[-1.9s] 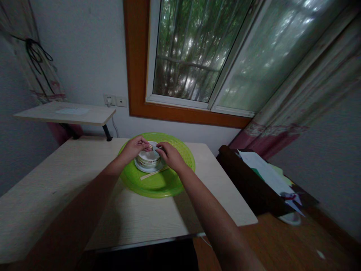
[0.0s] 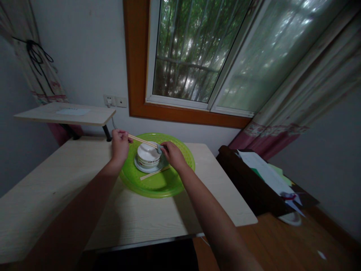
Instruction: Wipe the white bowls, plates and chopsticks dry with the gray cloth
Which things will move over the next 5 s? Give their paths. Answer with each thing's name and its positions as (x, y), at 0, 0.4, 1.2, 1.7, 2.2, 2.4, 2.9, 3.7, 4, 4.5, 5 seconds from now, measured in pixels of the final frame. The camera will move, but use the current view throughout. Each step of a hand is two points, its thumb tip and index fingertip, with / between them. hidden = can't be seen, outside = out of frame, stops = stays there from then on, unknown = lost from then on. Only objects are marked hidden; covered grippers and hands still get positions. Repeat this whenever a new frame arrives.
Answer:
pair of wooden chopsticks: (144, 142) (150, 144) (143, 139) (144, 139) (148, 140) (150, 142) (152, 146) (146, 140) (147, 140) (146, 139) (144, 138)
gray cloth: (160, 151) (161, 153) (167, 158) (174, 147) (166, 154) (163, 152) (158, 156) (158, 154) (160, 155) (154, 156) (161, 153)
left hand: (127, 133)/(124, 132) (137, 135)/(134, 135) (126, 132)/(124, 132) (126, 132)/(123, 132) (140, 135)/(136, 135) (143, 137)/(140, 137) (147, 141)/(144, 141) (132, 134)/(131, 133) (132, 133)/(130, 133) (150, 148)/(153, 149) (131, 133)/(129, 131)
right hand: (162, 149)/(160, 147) (162, 150)/(159, 148) (165, 147)/(164, 147) (183, 138)/(182, 138) (177, 139)/(181, 137) (167, 143)/(167, 141) (160, 149)/(159, 147) (162, 147)/(161, 146) (164, 147)/(163, 147) (157, 151)/(157, 149) (165, 147)/(163, 146)

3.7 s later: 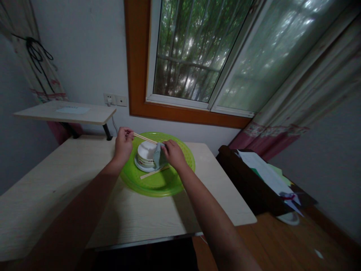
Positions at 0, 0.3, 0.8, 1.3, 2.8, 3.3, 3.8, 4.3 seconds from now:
pair of wooden chopsticks: (147, 139) (147, 139) (146, 138) (145, 137) (140, 132) (150, 140) (153, 144) (151, 145)
gray cloth: (159, 154) (160, 154) (154, 156) (161, 152) (162, 149) (168, 148) (159, 153) (163, 146)
left hand: (133, 133)/(132, 132) (132, 132)/(130, 132) (150, 147)/(153, 148) (131, 132)/(129, 130) (142, 137)/(146, 132) (149, 144)/(152, 135) (151, 148)/(152, 143) (149, 147)/(149, 147)
right hand: (162, 147)/(161, 146) (164, 147)/(164, 146) (157, 150)/(157, 148) (165, 146)/(164, 145) (167, 143)/(165, 142) (175, 141)/(173, 141) (163, 147)/(161, 146) (168, 142)/(168, 139)

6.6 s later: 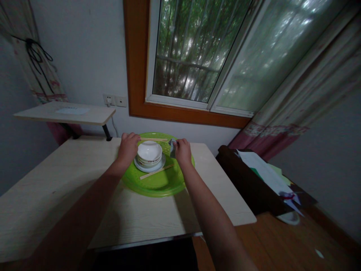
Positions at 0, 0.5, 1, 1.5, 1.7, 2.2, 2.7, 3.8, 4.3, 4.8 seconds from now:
pair of wooden chopsticks: (149, 139) (152, 146) (152, 146) (150, 144) (150, 145) (152, 147) (150, 142) (153, 146) stops
gray cloth: (173, 146) (158, 145) (157, 146) (168, 145) (174, 145) (157, 147) (170, 143) (159, 145) stops
left hand: (138, 140)/(142, 141) (150, 147)/(151, 147) (150, 146)/(150, 148) (142, 141)/(144, 142) (143, 142)/(144, 143) (151, 147)/(150, 149) (142, 140)/(143, 142) (150, 146)/(150, 147) stops
right hand: (175, 142)/(174, 143) (161, 146)/(159, 143) (158, 150)/(158, 147) (169, 145)/(168, 143) (175, 142)/(174, 141) (158, 151)/(157, 147) (171, 145)/(170, 142) (161, 148)/(158, 143) (159, 150)/(158, 146) (162, 150)/(161, 147)

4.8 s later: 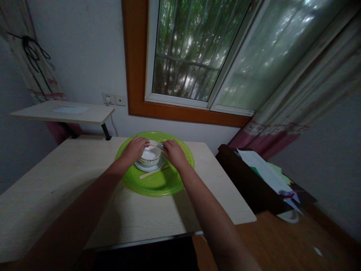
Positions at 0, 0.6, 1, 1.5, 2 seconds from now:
gray cloth: (160, 146) (164, 144) (170, 143) (175, 143) (157, 147)
left hand: (148, 145)/(149, 145) (142, 139)/(144, 140) (140, 138)/(143, 139) (141, 140)/(143, 141) (149, 146)/(151, 147)
right hand: (161, 149)/(161, 146) (166, 145)/(164, 143) (172, 142)/(170, 140) (177, 139)/(176, 136) (156, 150)/(157, 147)

